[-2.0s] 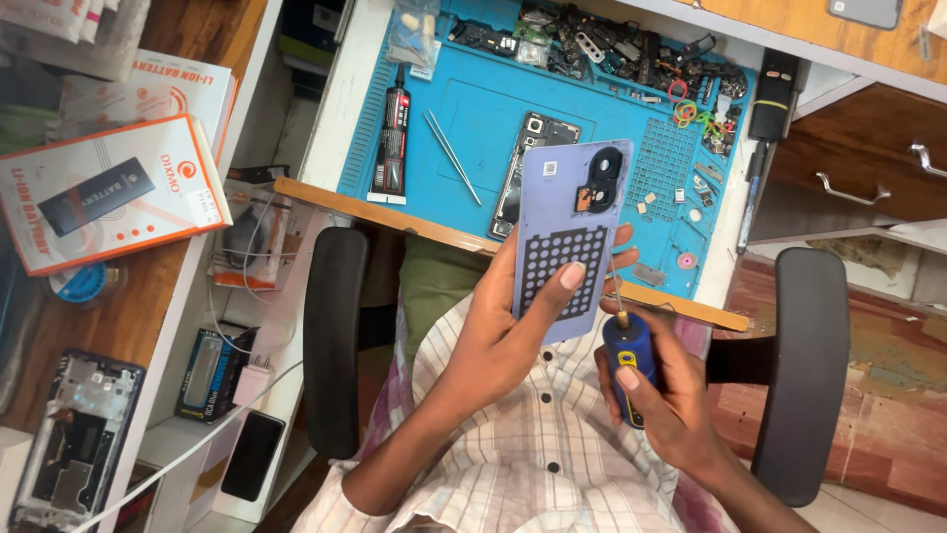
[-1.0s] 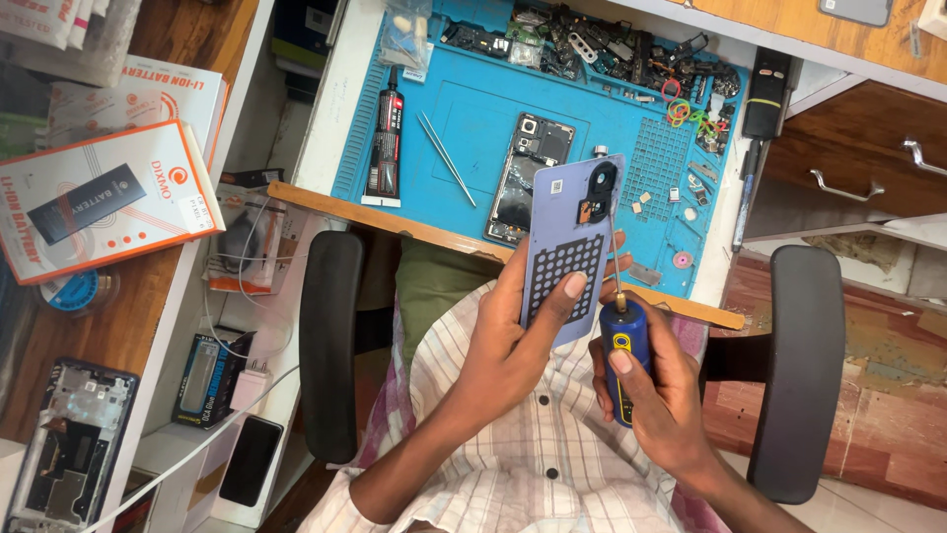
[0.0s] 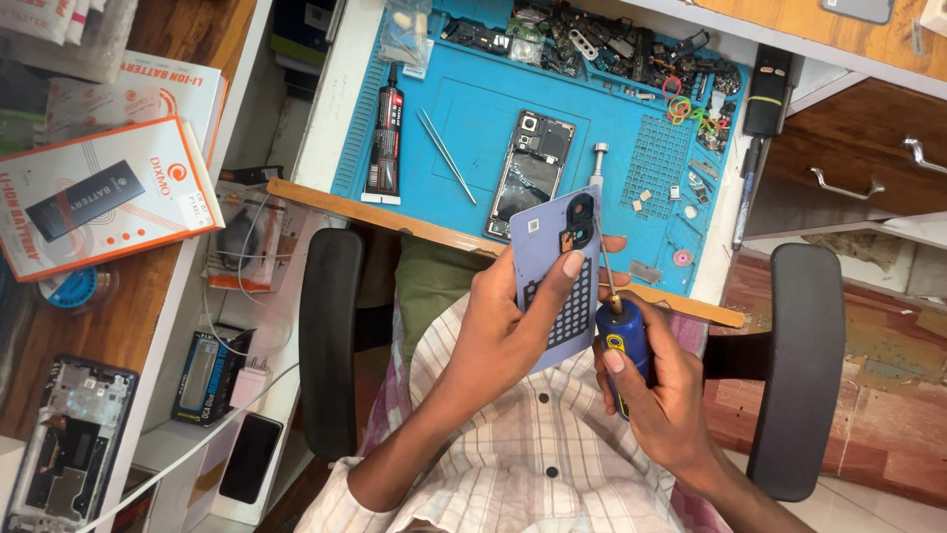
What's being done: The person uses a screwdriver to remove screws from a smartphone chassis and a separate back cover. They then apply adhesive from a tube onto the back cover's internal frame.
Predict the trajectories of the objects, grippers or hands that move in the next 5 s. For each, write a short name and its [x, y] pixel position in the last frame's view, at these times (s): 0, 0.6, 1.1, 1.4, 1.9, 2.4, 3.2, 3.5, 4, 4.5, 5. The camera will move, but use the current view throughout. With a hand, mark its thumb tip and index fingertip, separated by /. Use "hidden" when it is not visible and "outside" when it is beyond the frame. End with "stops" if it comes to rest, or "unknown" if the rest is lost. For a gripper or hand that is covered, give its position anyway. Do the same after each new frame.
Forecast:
purple phone back cover: [556, 278] [579, 288] [572, 296] [564, 328] [540, 298] [555, 299] [521, 317] [509, 322] [509, 324] [512, 319] [508, 253]
blue electric rotary tool: [623, 352] [631, 369] [630, 368] [708, 329] [614, 367] [619, 364] [674, 335] [680, 332] [686, 324] [695, 324] [674, 333]
left hand: [574, 258]/[592, 232] [597, 276]/[616, 253] [594, 282]/[605, 261] [588, 295]/[599, 264] [563, 268]/[573, 240] [572, 279]/[586, 256] [558, 298]/[576, 230] [553, 304]/[580, 254] [554, 305]/[586, 261] [557, 294]/[581, 247] [518, 213]/[484, 151]
right hand: [610, 350]/[609, 295] [627, 367]/[613, 309] [627, 362]/[615, 310] [709, 319]/[696, 267] [603, 364]/[594, 312] [610, 355]/[598, 307] [643, 349]/[651, 282] [656, 352]/[657, 283] [667, 348]/[661, 282] [671, 349]/[671, 281] [660, 321]/[649, 274]

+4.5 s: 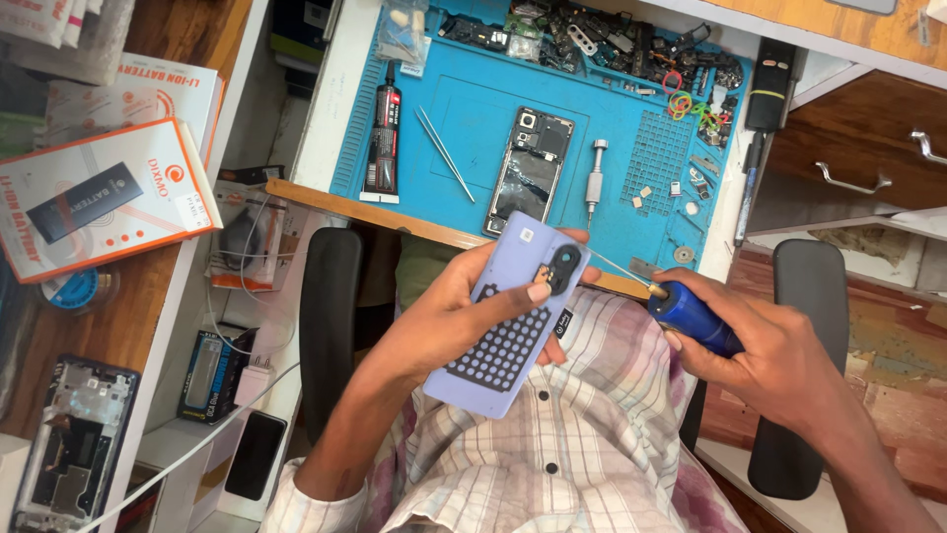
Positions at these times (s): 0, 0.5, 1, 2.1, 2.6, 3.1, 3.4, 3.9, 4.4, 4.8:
purple phone back cover: [507, 315] [506, 248] [527, 221] [519, 222] stops
blue electric rotary tool: [695, 318] [675, 327] [610, 358] [551, 315] [534, 297] [491, 320] [493, 322] [498, 319] [499, 310] [497, 307]
small thin metal blade: hidden hidden hidden [702, 166] [710, 158] [603, 355] [659, 360] [669, 352] [663, 329] [686, 324]
left hand: [554, 289]/[579, 242] [516, 208]/[481, 146] [525, 198]/[512, 154] [587, 275]/[579, 250] [579, 287]/[585, 252] [547, 372]/[561, 331] [538, 383]/[555, 332] [545, 372]/[563, 326] [557, 353]/[569, 318] [555, 352]/[568, 315]
right hand: [671, 344]/[671, 275] [661, 316]/[649, 268] [596, 344]/[578, 305] [701, 174]/[707, 160] [722, 172]/[718, 160] [639, 351]/[619, 338] [703, 359]/[681, 347] [707, 348]/[682, 335] [704, 339]/[677, 324] [726, 333]/[703, 323]

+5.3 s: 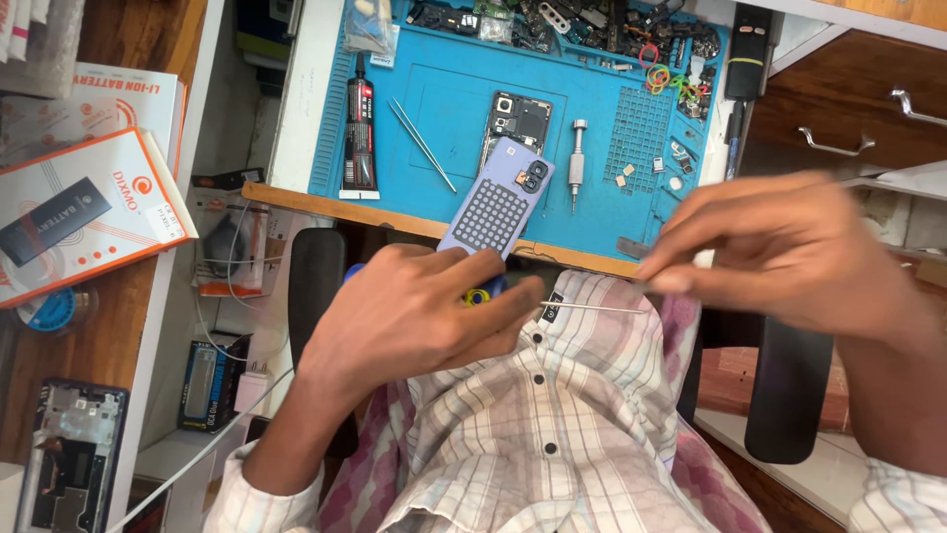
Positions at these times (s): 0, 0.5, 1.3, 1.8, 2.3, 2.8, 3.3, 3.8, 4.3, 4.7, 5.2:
blue electric rotary tool: [456, 292] [457, 294] [497, 394] [508, 401] [507, 395] [536, 339] [541, 337] [535, 322] [536, 320] [522, 392] [533, 408]
small thin metal blade: [638, 290] [633, 299] [594, 274] [593, 259] [634, 229] [601, 267] [635, 244] [602, 252] [664, 215] [678, 216] [626, 271]
left hand: [517, 321]/[527, 281] [518, 327]/[523, 287] [555, 300]/[560, 344] [571, 308]/[575, 344] [569, 305]/[570, 341] [577, 317]/[574, 305] [574, 321]/[573, 300] [576, 311]/[569, 284] [572, 304]/[566, 279] [579, 310]/[583, 342] [584, 303]/[595, 356]
right hand: [676, 286]/[661, 272] [668, 299]/[647, 284] [624, 293]/[617, 293] [624, 263]/[605, 265] [674, 240]/[648, 240] [628, 269]/[611, 278] [661, 257]/[637, 258] [648, 264]/[619, 258] [682, 247]/[665, 246] [692, 246]/[683, 240] [657, 280]/[635, 286]

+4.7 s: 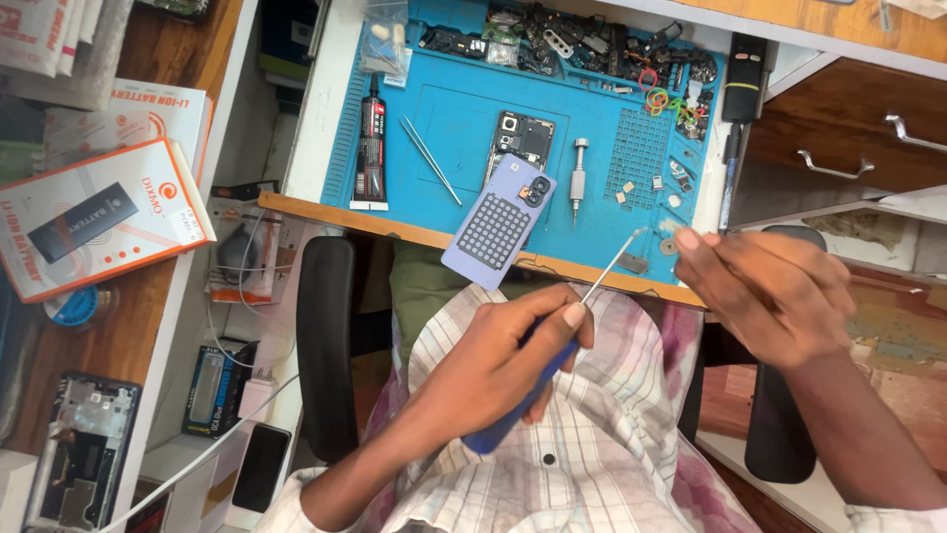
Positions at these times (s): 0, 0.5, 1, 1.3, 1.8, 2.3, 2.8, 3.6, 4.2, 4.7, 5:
blue electric rotary tool: [521, 394] [532, 409] [530, 396] [533, 401] [529, 403] [531, 403] [524, 388] [497, 391] [479, 391] [491, 433] [490, 433]
small thin metal blade: [670, 228] [621, 280] [633, 244] [630, 248] [628, 267] [615, 243] [687, 145] hidden hidden hidden hidden
left hand: [575, 315]/[581, 347] [580, 308]/[591, 359] [588, 315]/[589, 350] [589, 320]/[591, 354] [583, 317]/[586, 355] [582, 313]/[584, 350] [568, 310]/[571, 344] [568, 354]/[561, 379] [547, 371]/[540, 389] [573, 380]/[567, 426] [571, 382]/[564, 431]
right hand: [685, 257]/[675, 250] [652, 289]/[630, 293] [677, 257]/[650, 256] [672, 261]/[649, 260] [656, 275]/[641, 274] [643, 247]/[631, 234] [697, 155]/[695, 138] [620, 329]/[612, 320] [704, 310]/[705, 298] [638, 357]/[648, 336] [663, 336]/[670, 323]

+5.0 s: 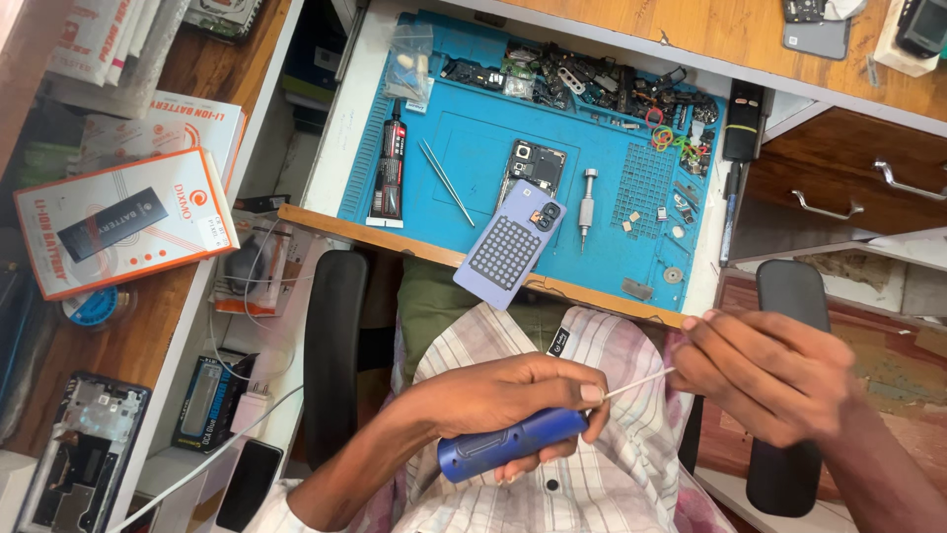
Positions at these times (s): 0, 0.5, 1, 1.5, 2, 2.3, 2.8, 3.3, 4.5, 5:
purple phone back cover: [509, 244] [509, 244] [509, 244] [529, 233] [527, 235] [482, 208] [756, 211] [817, 199] [812, 193] [640, 184]
blue electric rotary tool: [512, 443] [469, 388] [582, 268] outside outside [709, 11] stops
open smartphone chassis: [534, 172] [534, 172] [534, 172] [534, 172] [534, 172] [534, 172] [538, 201] [531, 212] stops
left hand: [588, 398]/[580, 446] [505, 319]/[516, 346] [578, 252]/[565, 199] [538, 259]/[512, 209] [529, 256]/[506, 204] [486, 217]/[470, 180] [570, 258]/[576, 234] [596, 238]/[618, 219] [556, 168]/[533, 129] [556, 171]/[547, 122]
right hand: [677, 359]/[684, 347] [766, 258]/[806, 200] [574, 292]/[566, 231] outside outside [656, 161]/[667, 140] [789, 185]/[770, 177] [858, 179]/[831, 174] [870, 178]/[841, 153] [629, 213]/[647, 156]

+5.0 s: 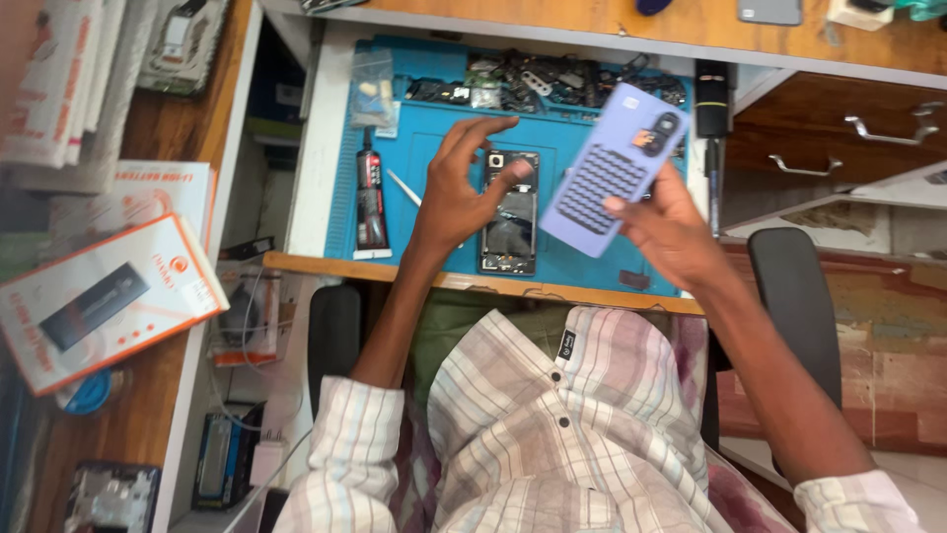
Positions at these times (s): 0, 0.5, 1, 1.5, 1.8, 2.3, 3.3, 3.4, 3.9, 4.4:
purple phone back cover: [614, 169] [444, 143] [390, 120] [317, 102] [318, 132] [311, 142] [453, 150] [419, 149] [274, 146] [357, 146]
open smartphone chassis: [509, 212] [509, 212] [509, 212] [509, 212] [509, 212] [509, 212] [516, 203] [515, 200] [526, 203] [526, 203]
small silver screwdriver: [574, 199] [574, 199] [572, 217] [581, 219] [587, 219] [595, 207] [613, 197] stops
black and red adhesive tube: [370, 200] [370, 200] [370, 200] [370, 200] [370, 200] [370, 200] [370, 200] [370, 200] [372, 207] [463, 188]
left hand: [529, 173]/[511, 125] [459, 139]/[462, 113] [406, 121]/[396, 85] [304, 115]/[272, 75] [278, 127]/[271, 87] [285, 139]/[274, 90] [477, 172]/[434, 105] [414, 159]/[365, 99] [211, 144]/[263, 78] [303, 120]/[369, 99]
right hand: [609, 202]/[616, 142] [586, 165]/[598, 106] [556, 207]/[558, 171] [573, 198]/[557, 167] [577, 201]/[554, 175] [582, 187]/[572, 160] [498, 265]/[503, 180] [494, 255]/[487, 192] [383, 235]/[362, 220] [497, 187]/[494, 167]

